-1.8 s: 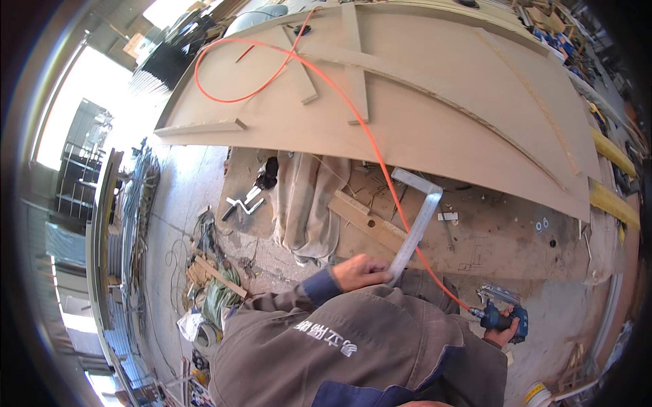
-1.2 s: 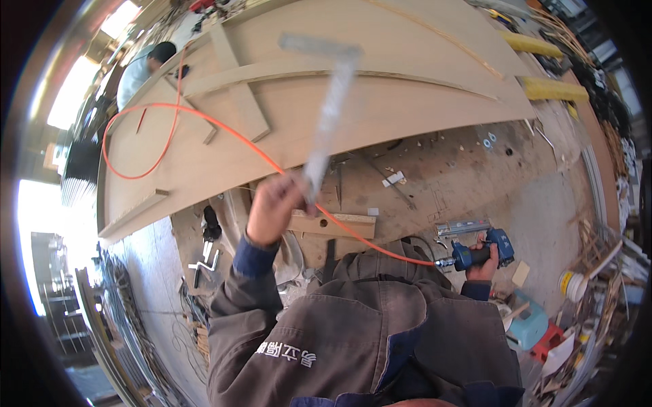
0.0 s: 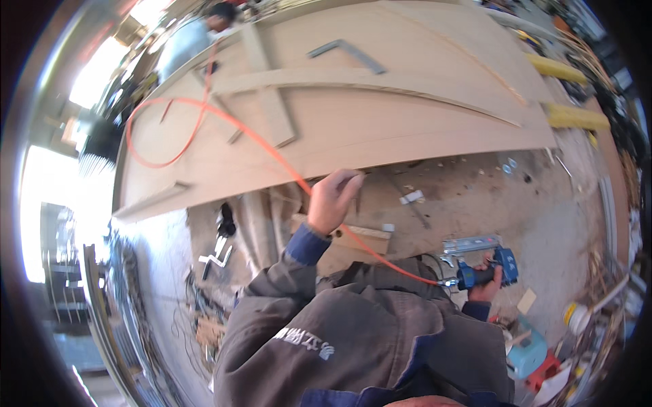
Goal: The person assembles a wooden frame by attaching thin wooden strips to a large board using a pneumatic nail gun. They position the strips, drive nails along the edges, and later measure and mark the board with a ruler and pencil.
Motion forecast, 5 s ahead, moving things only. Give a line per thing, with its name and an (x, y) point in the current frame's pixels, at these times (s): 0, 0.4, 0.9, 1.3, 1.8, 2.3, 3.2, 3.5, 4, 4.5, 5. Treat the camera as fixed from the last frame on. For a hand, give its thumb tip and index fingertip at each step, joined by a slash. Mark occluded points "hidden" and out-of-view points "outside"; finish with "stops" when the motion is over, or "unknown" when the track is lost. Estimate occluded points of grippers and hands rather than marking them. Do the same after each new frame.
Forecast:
blue pneumatic nail gun with orange hose: (483, 267) (484, 258) (479, 264) (474, 270) (473, 269) (471, 271) (480, 263) (481, 263) (481, 265) (469, 270) (481, 268)
long particleboard strip: (362, 80) (362, 80) (351, 82) (380, 96) (401, 125) (405, 123) (388, 127) (388, 130) (394, 130) (411, 119) (388, 128)
left hand: (357, 178)/(356, 175) (329, 100)/(322, 73) (350, 88)/(343, 66) (350, 109)/(347, 81) (385, 136)/(375, 120) (401, 131)/(392, 118) (414, 132)/(406, 121) (416, 133)/(407, 122) (420, 135)/(407, 125) (404, 131)/(389, 121) (412, 134)/(401, 122)
right hand: (498, 265)/(488, 255) (502, 255)/(490, 244) (496, 262)/(486, 252) (491, 268)/(479, 259) (488, 266)/(477, 257) (488, 266)/(476, 257) (500, 259)/(487, 249) (500, 258)/(489, 249) (496, 264)/(487, 256) (484, 267)/(477, 261) (495, 269)/(488, 259)

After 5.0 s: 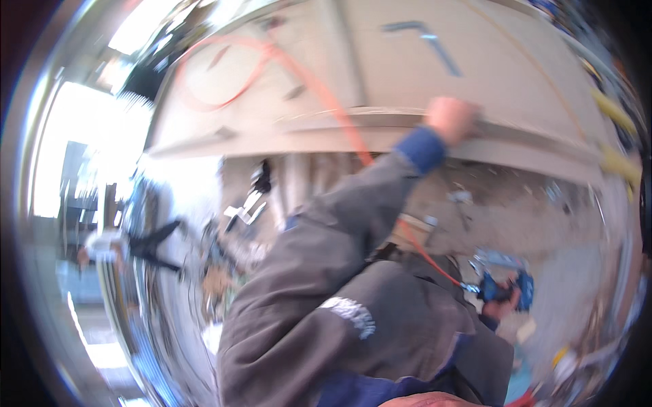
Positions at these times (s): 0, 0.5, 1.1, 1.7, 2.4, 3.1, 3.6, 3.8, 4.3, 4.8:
blue pneumatic nail gun with orange hose: (504, 285) (504, 258) (498, 247) stops
long particleboard strip: (448, 122) (446, 124) (456, 123) (455, 118) (471, 117) (477, 124) (441, 125) (446, 125) (447, 123) (441, 127)
left hand: (474, 134)/(465, 119) (477, 133)/(471, 121) (482, 127)/(480, 124) (489, 126)/(485, 121) (468, 126)/(459, 110) (470, 132)/(459, 120) (478, 138)/(472, 125) stops
right hand: (517, 290)/(513, 278) (528, 255)/(519, 243) (519, 244)/(506, 235) (520, 245)/(506, 237) (507, 246)/(499, 241) (505, 247)/(499, 243) (516, 248)/(507, 240) stops

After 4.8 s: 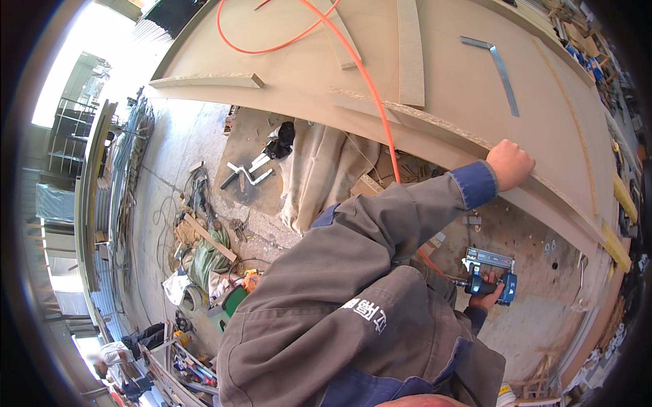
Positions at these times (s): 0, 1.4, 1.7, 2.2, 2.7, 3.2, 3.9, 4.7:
blue pneumatic nail gun with orange hose: (490, 280) (488, 258) stops
long particleboard strip: (491, 156) (472, 189) (518, 229) (414, 284) (252, 255) (222, 208) (196, 158) (204, 67)
left hand: (520, 177)/(519, 168) (508, 223)/(508, 216) (543, 315)/(543, 307) outside/(420, 406) (271, 299)/(272, 291) (226, 222)/(228, 208) (200, 167)/(198, 159) (202, 72)/(204, 62)
right hand: (504, 284)/(495, 274) (519, 264)/(517, 260) (499, 256)/(497, 250) (429, 266)/(431, 258) (348, 257)/(351, 253) (318, 207)/(313, 211) (285, 216)/(285, 213) (303, 216)/(314, 212)

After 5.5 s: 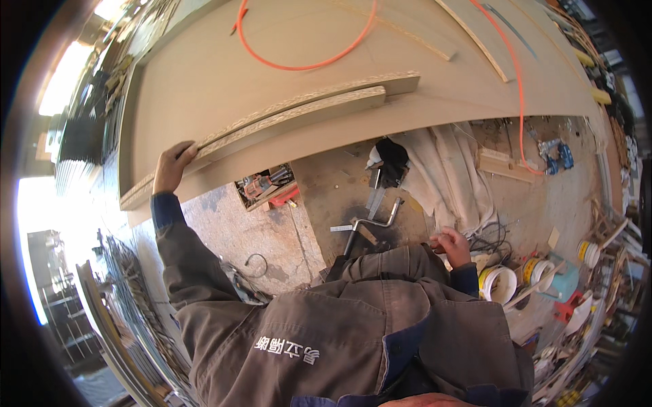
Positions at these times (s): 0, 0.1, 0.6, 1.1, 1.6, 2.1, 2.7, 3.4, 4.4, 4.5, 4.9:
long particleboard strip: (260, 118) (264, 116) (266, 114) (270, 110) (267, 115) (270, 115) (264, 115) (268, 113) (290, 108) (301, 104) (343, 95)
left hand: (194, 147)/(193, 145) (192, 148)/(191, 147) (192, 149)/(193, 148) (193, 148)/(193, 148) (192, 147)/(193, 148) (191, 148)/(192, 147) (193, 149)/(193, 149) (193, 148)/(194, 148) (196, 142)/(197, 144) (204, 134)/(203, 140) (261, 109)/(256, 116)
right hand: (440, 234)/(438, 230) (434, 238)/(432, 232) (433, 234)/(431, 229) (428, 232)/(428, 227) (431, 234)/(429, 228) (429, 232)/(427, 227) (452, 216)/(447, 213) (463, 205)/(460, 200) stops

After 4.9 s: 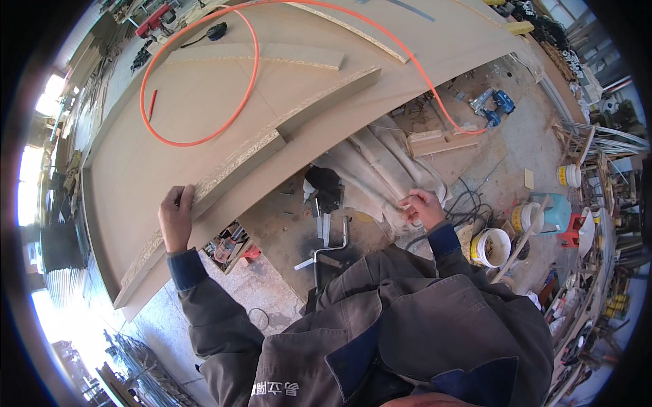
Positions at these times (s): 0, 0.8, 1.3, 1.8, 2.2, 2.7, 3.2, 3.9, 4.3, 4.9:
long particleboard strip: (255, 146) (379, 73) (433, 65) (434, 61) (460, 46) (466, 47) (463, 45) (463, 47) (445, 50) (443, 50)
left hand: (189, 188)/(189, 193) (345, 89)/(339, 84) (401, 80)/(389, 65) (330, 108)/(317, 101) (382, 77)/(372, 67) (391, 73)/(381, 67) (392, 74)/(382, 68) (342, 88)/(330, 85) (288, 109)/(301, 99) (343, 87)/(337, 93)
right hand: (411, 196)/(406, 194) (402, 206)/(396, 202) (435, 195)/(430, 198) (455, 62)/(453, 47) (462, 45)/(461, 35) (465, 45)/(466, 34) stops

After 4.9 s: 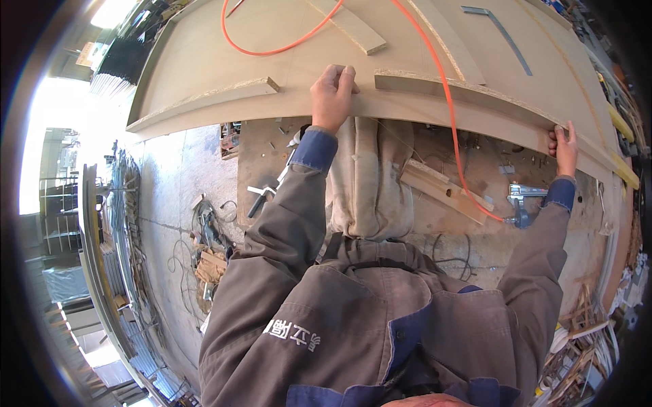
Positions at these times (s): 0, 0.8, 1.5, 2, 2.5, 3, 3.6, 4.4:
metal L-shaped try square: (500, 27) (500, 27) (500, 27) (500, 27) (498, 27) (508, 23) (304, 92) (305, 101)
long particleboard strip: (509, 106) (509, 109) (517, 102) (532, 101) stops
left hand: (355, 70)/(354, 74) (382, 93)/(374, 79) (353, 74)/(354, 64) (356, 80)/(355, 74) (361, 84)/(360, 77) (370, 82)/(366, 77) (189, 56)/(204, 54) (236, 15)/(233, 8)
right hand: (557, 127)/(568, 122) (559, 130)/(570, 124) (551, 121)/(563, 114) (563, 107)/(565, 101) (517, 64)/(525, 64) (525, 59)/(527, 61) (402, 126)/(394, 124) (389, 121)/(387, 124)

